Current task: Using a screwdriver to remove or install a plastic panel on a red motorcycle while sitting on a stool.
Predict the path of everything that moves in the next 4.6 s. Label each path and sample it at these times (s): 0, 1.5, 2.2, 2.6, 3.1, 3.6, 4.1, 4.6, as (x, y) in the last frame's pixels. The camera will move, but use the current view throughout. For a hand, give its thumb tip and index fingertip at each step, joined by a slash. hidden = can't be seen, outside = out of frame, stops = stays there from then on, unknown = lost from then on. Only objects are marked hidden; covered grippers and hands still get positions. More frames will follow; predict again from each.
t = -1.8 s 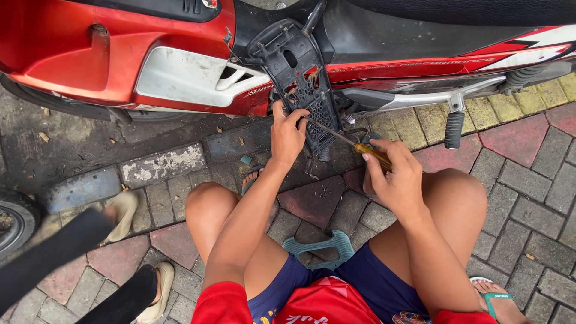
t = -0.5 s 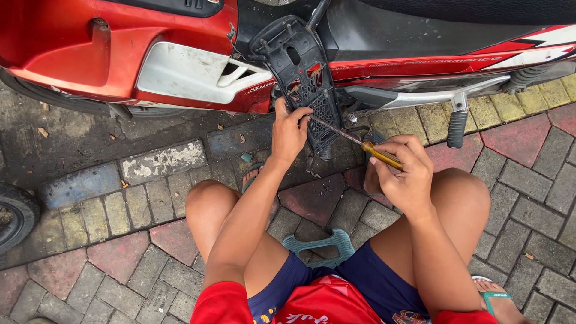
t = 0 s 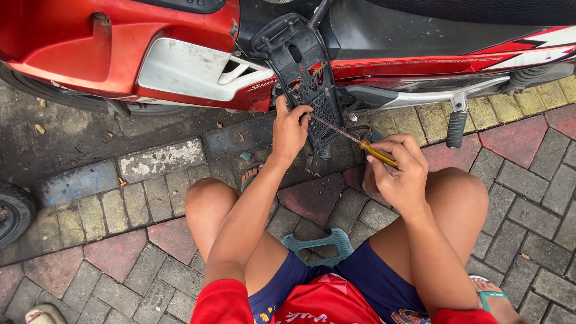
yellow-handled screwdriver: (356, 141) (357, 142) (356, 145) (357, 145) (351, 151) (346, 151) (339, 150) (336, 155)
left hand: (306, 116)/(310, 112) (305, 116)/(309, 112) (307, 116)/(309, 113) (308, 116)/(309, 112) (308, 118)/(309, 113) (304, 116)/(309, 110) (305, 116)/(310, 115) (303, 128)/(308, 127)
right hand: (372, 152)/(372, 147) (371, 152)/(375, 142) (367, 155)/(375, 144) (367, 155)/(371, 148) (363, 162)/(364, 154) (356, 163)/(354, 153) (347, 162)/(345, 154) (348, 168)/(344, 161)

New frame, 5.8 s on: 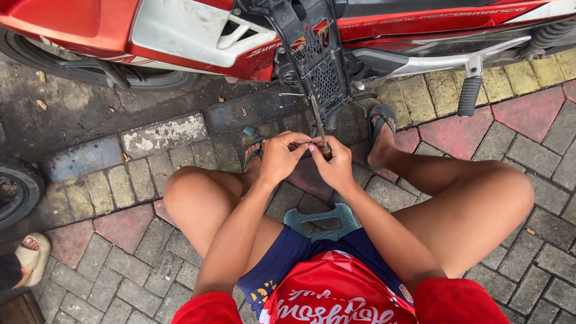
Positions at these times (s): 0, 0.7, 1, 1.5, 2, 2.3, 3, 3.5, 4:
yellow-handled screwdriver: (320, 129) (338, 126) (400, 129) (362, 152) (349, 157) (349, 158) (334, 168) (352, 158) (359, 155)
small metal screw: (311, 143) (296, 147) (298, 157) (310, 173) (310, 181) (307, 181) (321, 180) (319, 180) (316, 181)
left hand: (305, 144)/(311, 137) (296, 149)/(299, 144) (301, 160)/(302, 158) (311, 175)/(314, 172) (310, 182)/(315, 178) (308, 182)/(312, 179) (321, 180)/(323, 178) (321, 182)/(320, 181) (319, 183)/(317, 182)
right hand: (312, 147)/(313, 142) (329, 143)/(328, 139) (373, 137)/(375, 135) (349, 166)/(349, 168) (343, 172)/(345, 174) (342, 173)/(343, 175) (324, 179)/(328, 180) (343, 169)/(345, 173) (348, 166)/(347, 170)

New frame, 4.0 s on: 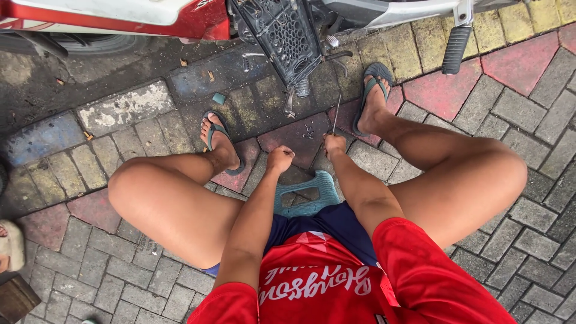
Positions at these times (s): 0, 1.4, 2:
yellow-handled screwdriver: (335, 122) (345, 72) (324, 77)
left hand: (293, 155)/(292, 154) (247, 71)/(246, 65) (269, 69)/(266, 68)
right hand: (324, 134)/(323, 139) (363, 88)/(357, 70) (340, 89)/(334, 79)

